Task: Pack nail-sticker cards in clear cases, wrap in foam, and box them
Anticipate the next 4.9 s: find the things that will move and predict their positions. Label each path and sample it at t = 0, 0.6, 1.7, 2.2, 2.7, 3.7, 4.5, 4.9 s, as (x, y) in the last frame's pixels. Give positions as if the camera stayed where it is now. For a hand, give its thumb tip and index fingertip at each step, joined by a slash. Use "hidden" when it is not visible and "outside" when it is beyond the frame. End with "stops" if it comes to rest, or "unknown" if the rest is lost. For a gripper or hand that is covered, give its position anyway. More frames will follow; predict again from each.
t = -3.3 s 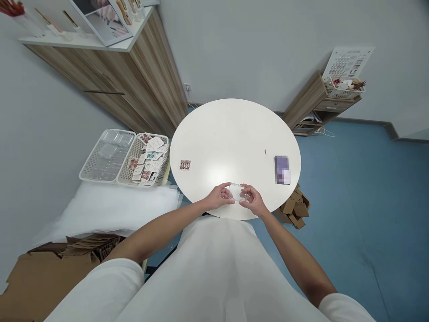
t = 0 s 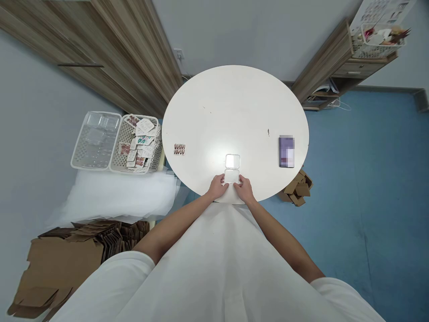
card of reddish-brown nail stickers: (179, 149) (179, 149) (178, 149) (179, 151) (198, 160) (233, 170) stops
left hand: (228, 185)/(227, 176) (228, 180)/(227, 169) (177, 157)/(174, 144) (178, 156)/(178, 144) (194, 168)/(196, 153) (227, 178)/(231, 164) (228, 178)/(227, 162) (227, 173)/(226, 167)
right hand: (236, 184)/(238, 176) (237, 180)/(236, 176) (187, 158)/(188, 146) (187, 156)/(188, 146) (203, 168)/(205, 153) (237, 179)/(237, 166) (238, 179)/(242, 165) (237, 176)/(238, 165)

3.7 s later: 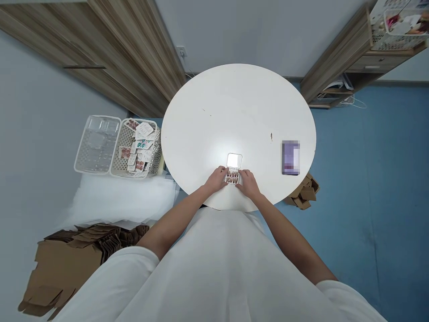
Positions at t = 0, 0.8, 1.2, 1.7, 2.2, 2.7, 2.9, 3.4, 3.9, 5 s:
clear plastic hinged case: (233, 170) (234, 171) (231, 172) (226, 174) (231, 177) (231, 178) (231, 178) (237, 177) (227, 174) (177, 156)
card of reddish-brown nail stickers: (233, 177) (233, 177) (230, 178) (226, 181) (229, 185) (230, 180) (231, 180) (238, 178) (227, 175) (176, 156)
left hand: (226, 185)/(231, 170) (228, 185)/(226, 168) (226, 180)/(226, 173) (219, 179)/(219, 175) (223, 184)/(223, 179) (222, 180)/(223, 175) (223, 179)/(224, 175) (233, 182)/(234, 187) (223, 181)/(224, 186) (175, 162)/(171, 155)
right hand: (237, 185)/(238, 172) (238, 186)/(243, 171) (237, 184)/(239, 171) (234, 183)/(235, 172) (239, 174)/(239, 169) (246, 173)/(241, 168) (243, 179)/(240, 171) (246, 182)/(246, 170) (233, 178)/(237, 165) (178, 162)/(186, 152)

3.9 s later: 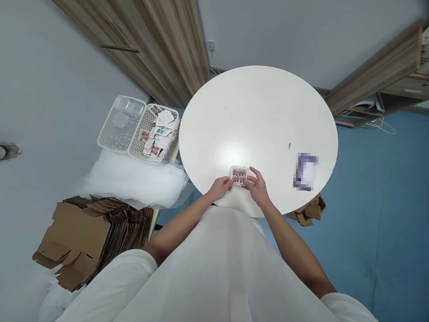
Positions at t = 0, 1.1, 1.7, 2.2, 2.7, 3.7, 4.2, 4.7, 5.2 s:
clear plastic hinged case: (239, 175) (193, 148) (191, 140) stops
card of reddish-brown nail stickers: (239, 176) (193, 149) (191, 141) stops
white foam wrapping sheet: hidden hidden hidden hidden hidden (89, 195) (106, 183) (122, 178) (123, 181)
left hand: (234, 181)/(234, 186) (189, 154)/(186, 146) (187, 149)/(184, 139) (185, 152)/(183, 142) (184, 166)/(186, 161) (120, 209)/(123, 195) (126, 175)/(129, 172) unknown
right hand: (245, 180)/(250, 168) (193, 154)/(201, 146) (192, 146)/(200, 139) (193, 151)/(201, 144) (207, 168)/(209, 165) (148, 192)/(150, 189) (139, 190)/(139, 180) (141, 182)/(139, 173) (142, 175)/(134, 174)

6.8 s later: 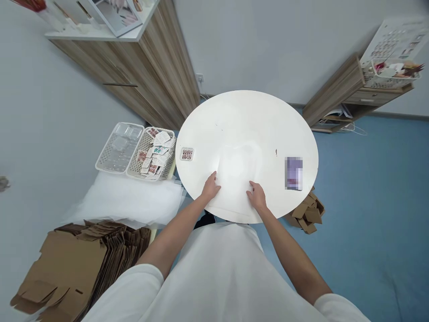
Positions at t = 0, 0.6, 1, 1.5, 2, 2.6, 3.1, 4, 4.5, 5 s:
clear plastic hinged case: (187, 154) (187, 154) (187, 154) (187, 154) (187, 154) (215, 168) (235, 190) stops
card of reddish-brown nail stickers: (187, 155) (187, 155) (187, 155) (187, 155) (187, 155) (215, 168) (235, 190) stops
left hand: (220, 187)/(216, 172) (222, 197)/(224, 182) (224, 196)/(226, 181) (208, 181)/(201, 166) (185, 166)/(180, 154) (206, 179)/(208, 167) (225, 200)/(228, 188) (224, 207)/(226, 200) (221, 201)/(224, 201) (220, 190)/(222, 191)
right hand: (249, 191)/(249, 181) (238, 199)/(243, 185) (240, 198)/(245, 184) (222, 183)/(228, 170) (187, 165)/(195, 156) (219, 183)/(222, 172) (243, 202)/(239, 194) (238, 210)/(238, 207) (239, 212)/(240, 203) (249, 197)/(248, 200)

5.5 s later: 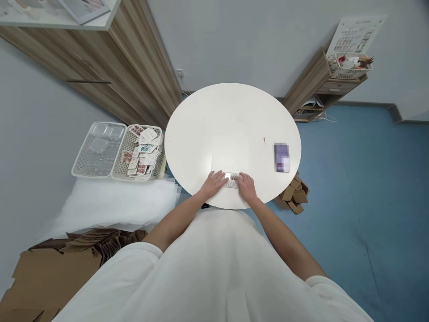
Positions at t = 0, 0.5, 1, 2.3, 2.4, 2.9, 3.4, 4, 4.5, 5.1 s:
clear plastic hinged case: (231, 180) (230, 179) (227, 197) (227, 181) (227, 181) (226, 181) (226, 180) (228, 172) stops
card of reddish-brown nail stickers: (231, 181) (230, 180) hidden hidden hidden hidden hidden (228, 171) hidden hidden
white foam wrapping sheet: (230, 167) (230, 168) (227, 180) (225, 173) stops
left hand: (221, 185)/(228, 180) (226, 191)/(230, 186) (222, 201)/(225, 195) (214, 179)/(214, 178) (214, 179)/(213, 175) (220, 190)/(225, 179) (222, 184)/(223, 179) (211, 171)/(208, 174) (225, 187)/(230, 177) (224, 188)/(229, 177)
right hand: (241, 184)/(236, 180) (235, 189)/(233, 183) (231, 202)/(231, 196) (237, 177)/(235, 175) (238, 178)/(236, 174) (231, 190)/(228, 182) (231, 185)/(230, 180) (242, 174)/(240, 174) (239, 175)/(248, 170) (238, 174)/(246, 171)

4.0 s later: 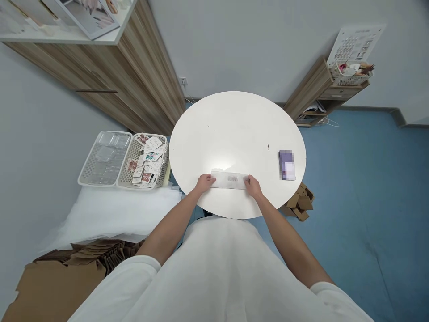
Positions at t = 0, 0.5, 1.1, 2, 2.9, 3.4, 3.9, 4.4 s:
white foam wrapping sheet: (230, 179) (231, 180) (230, 180) (231, 183) (222, 185) (226, 185) stops
left hand: (215, 179)/(213, 182) (230, 195)/(234, 184) (229, 196)/(234, 185) (232, 206)/(239, 195) (216, 190)/(207, 185) (220, 192)/(219, 191) (224, 195)/(228, 192) (227, 201)/(230, 189)
right hand: (247, 181)/(245, 182) (244, 183)/(252, 177) (243, 182)/(251, 179) (242, 189)/(240, 189) (232, 195)/(232, 185) (230, 196)/(230, 184) (231, 192)/(229, 185) (230, 203)/(228, 189)

